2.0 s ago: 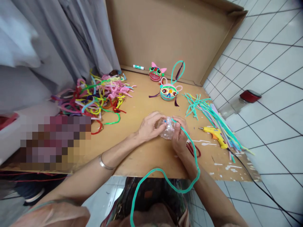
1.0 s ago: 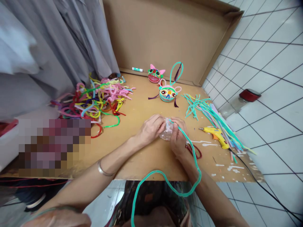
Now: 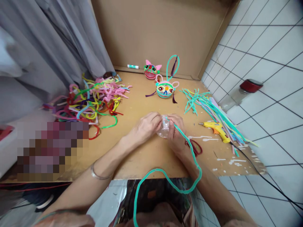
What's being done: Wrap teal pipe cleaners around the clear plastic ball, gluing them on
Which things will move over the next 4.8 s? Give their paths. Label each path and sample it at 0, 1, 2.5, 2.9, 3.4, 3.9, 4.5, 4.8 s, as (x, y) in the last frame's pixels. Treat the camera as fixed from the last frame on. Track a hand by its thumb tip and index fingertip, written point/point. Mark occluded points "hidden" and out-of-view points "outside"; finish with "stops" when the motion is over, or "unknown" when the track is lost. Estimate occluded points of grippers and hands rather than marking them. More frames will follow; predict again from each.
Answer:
clear plastic ball: (164, 127) (166, 126) (166, 125) (167, 123) (164, 121) (163, 121) (162, 123) (161, 123)
left hand: (161, 121)/(161, 123) (162, 121)/(163, 121) (158, 116)/(158, 117) (172, 135)/(166, 113) (168, 130)/(165, 114) (168, 129)/(163, 115) (169, 131)/(167, 115) (166, 129)/(165, 115)
right hand: (171, 123)/(164, 119) (174, 121)/(168, 118) (179, 118)/(173, 117) (180, 117)/(173, 115) (179, 117)/(174, 115) (175, 119)/(170, 117) (173, 120)/(167, 120) (170, 123)/(164, 121)

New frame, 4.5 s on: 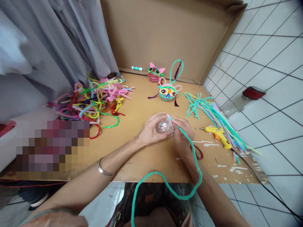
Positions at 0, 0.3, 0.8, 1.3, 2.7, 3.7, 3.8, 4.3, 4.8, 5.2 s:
clear plastic ball: (164, 125) (162, 125) (163, 126) (163, 125) (163, 127) (162, 121) (163, 122) (162, 120) (161, 118) (160, 117)
long teal pipe cleaner: (184, 198) (184, 196) (184, 197) (183, 196) (184, 195) (180, 178) (180, 178) (180, 170) (164, 140) (183, 176)
red-handled scissors: (197, 151) (197, 151) (197, 151) (197, 151) (197, 151) (197, 151) (190, 144) (202, 145) stops
left hand: (170, 134)/(169, 118) (168, 132)/(167, 118) (168, 132)/(166, 117) (167, 132)/(165, 117) (168, 133)/(170, 119) (165, 133)/(163, 111) (165, 132)/(162, 112) (166, 131)/(160, 110) (165, 128)/(159, 109) (164, 128)/(158, 108)
right hand: (175, 124)/(169, 123) (172, 126)/(166, 124) (172, 127)/(166, 124) (171, 126)/(165, 124) (172, 125)/(168, 125) (180, 136)/(176, 130) (186, 146)/(185, 138) (200, 151)/(198, 145) (180, 115)/(177, 111) (190, 137)/(185, 133)

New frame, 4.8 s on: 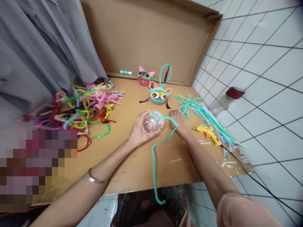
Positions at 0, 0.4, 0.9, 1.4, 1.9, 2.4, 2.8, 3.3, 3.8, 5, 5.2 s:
clear plastic ball: (153, 122) (153, 122) (152, 121) (153, 125) (155, 126) stops
long teal pipe cleaner: (159, 144) (179, 178) (177, 172) (182, 175) (185, 181) (186, 184) stops
left hand: (158, 132)/(151, 113) (158, 132)/(150, 112) (158, 132)/(150, 112) (158, 134)/(155, 116) (158, 136)/(155, 114) (160, 137)/(155, 115) (159, 136)/(157, 116) (159, 137)/(158, 117) (160, 138)/(158, 117) stops
right hand: (172, 117)/(170, 113) (183, 138)/(178, 135) unknown

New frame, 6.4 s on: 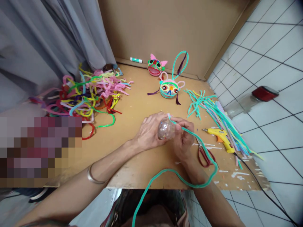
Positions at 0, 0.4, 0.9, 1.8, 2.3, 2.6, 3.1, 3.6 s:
clear plastic ball: (166, 128) (166, 128) (167, 129) (165, 129) (164, 125) (163, 126) (161, 121) (159, 120)
long teal pipe cleaner: (200, 186) (200, 186) (200, 186) (198, 186) (197, 186) (197, 186) (193, 189) (189, 184)
left hand: (166, 138)/(168, 116) (167, 138)/(168, 116) (167, 138)/(168, 118) (168, 138)/(171, 117) (168, 136)/(167, 113) (166, 138)/(165, 113) (167, 131)/(160, 111) (164, 125)/(156, 108)
right hand: (177, 126)/(177, 125) (179, 125)/(178, 124) (179, 124)/(179, 123) (176, 124)/(174, 123) (175, 128)/(168, 124) (174, 128)/(166, 125) (172, 129)/(166, 125) (170, 129)/(164, 126)

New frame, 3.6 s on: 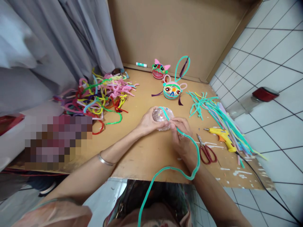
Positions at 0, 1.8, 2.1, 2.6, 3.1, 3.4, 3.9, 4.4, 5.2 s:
clear plastic ball: (162, 118) (165, 119) (166, 122) (168, 125) stops
long teal pipe cleaner: (190, 178) (235, 171) (193, 187) (198, 183) (198, 185) (197, 186) (199, 187) (198, 190) (202, 186)
left hand: (167, 123)/(159, 108) (169, 129)/(164, 108) (168, 133)/(169, 111) (169, 136)/(170, 114) (170, 138)/(170, 115) (171, 139)/(168, 114) (171, 141)/(171, 115) (171, 141)/(172, 115) (171, 139)/(168, 113)
right hand: (172, 125)/(166, 123) (192, 141)/(189, 130) (178, 127)/(179, 113) (169, 120)/(172, 112) (170, 121)/(173, 116) (171, 121)/(172, 118) (171, 122)/(173, 119) (171, 120)/(173, 117) (170, 120)/(171, 117)

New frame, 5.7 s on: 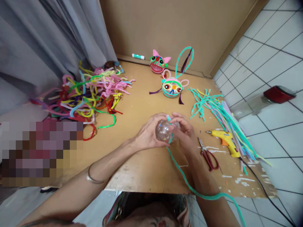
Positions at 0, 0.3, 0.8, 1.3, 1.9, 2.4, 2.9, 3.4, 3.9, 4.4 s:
long teal pipe cleaner: (201, 196) (203, 197) (202, 200) (203, 201) (200, 204) (202, 208) (235, 153) (234, 155) stops
left hand: (169, 146)/(168, 120) (169, 146)/(171, 120) (168, 146)/(168, 116) (166, 142)/(168, 116) (167, 141)/(168, 116) (164, 138)/(165, 113) (166, 142)/(166, 116) (165, 141)/(167, 117) (165, 140)/(166, 117) (165, 139)/(166, 113)
right hand: (169, 126)/(170, 124) (170, 127)/(171, 124) (167, 130)/(171, 121) (171, 126)/(169, 121) (172, 125)/(166, 120) (166, 130)/(161, 127) (181, 125)/(170, 123) (177, 126)/(168, 125) (178, 125)/(168, 124) (180, 124)/(170, 123)

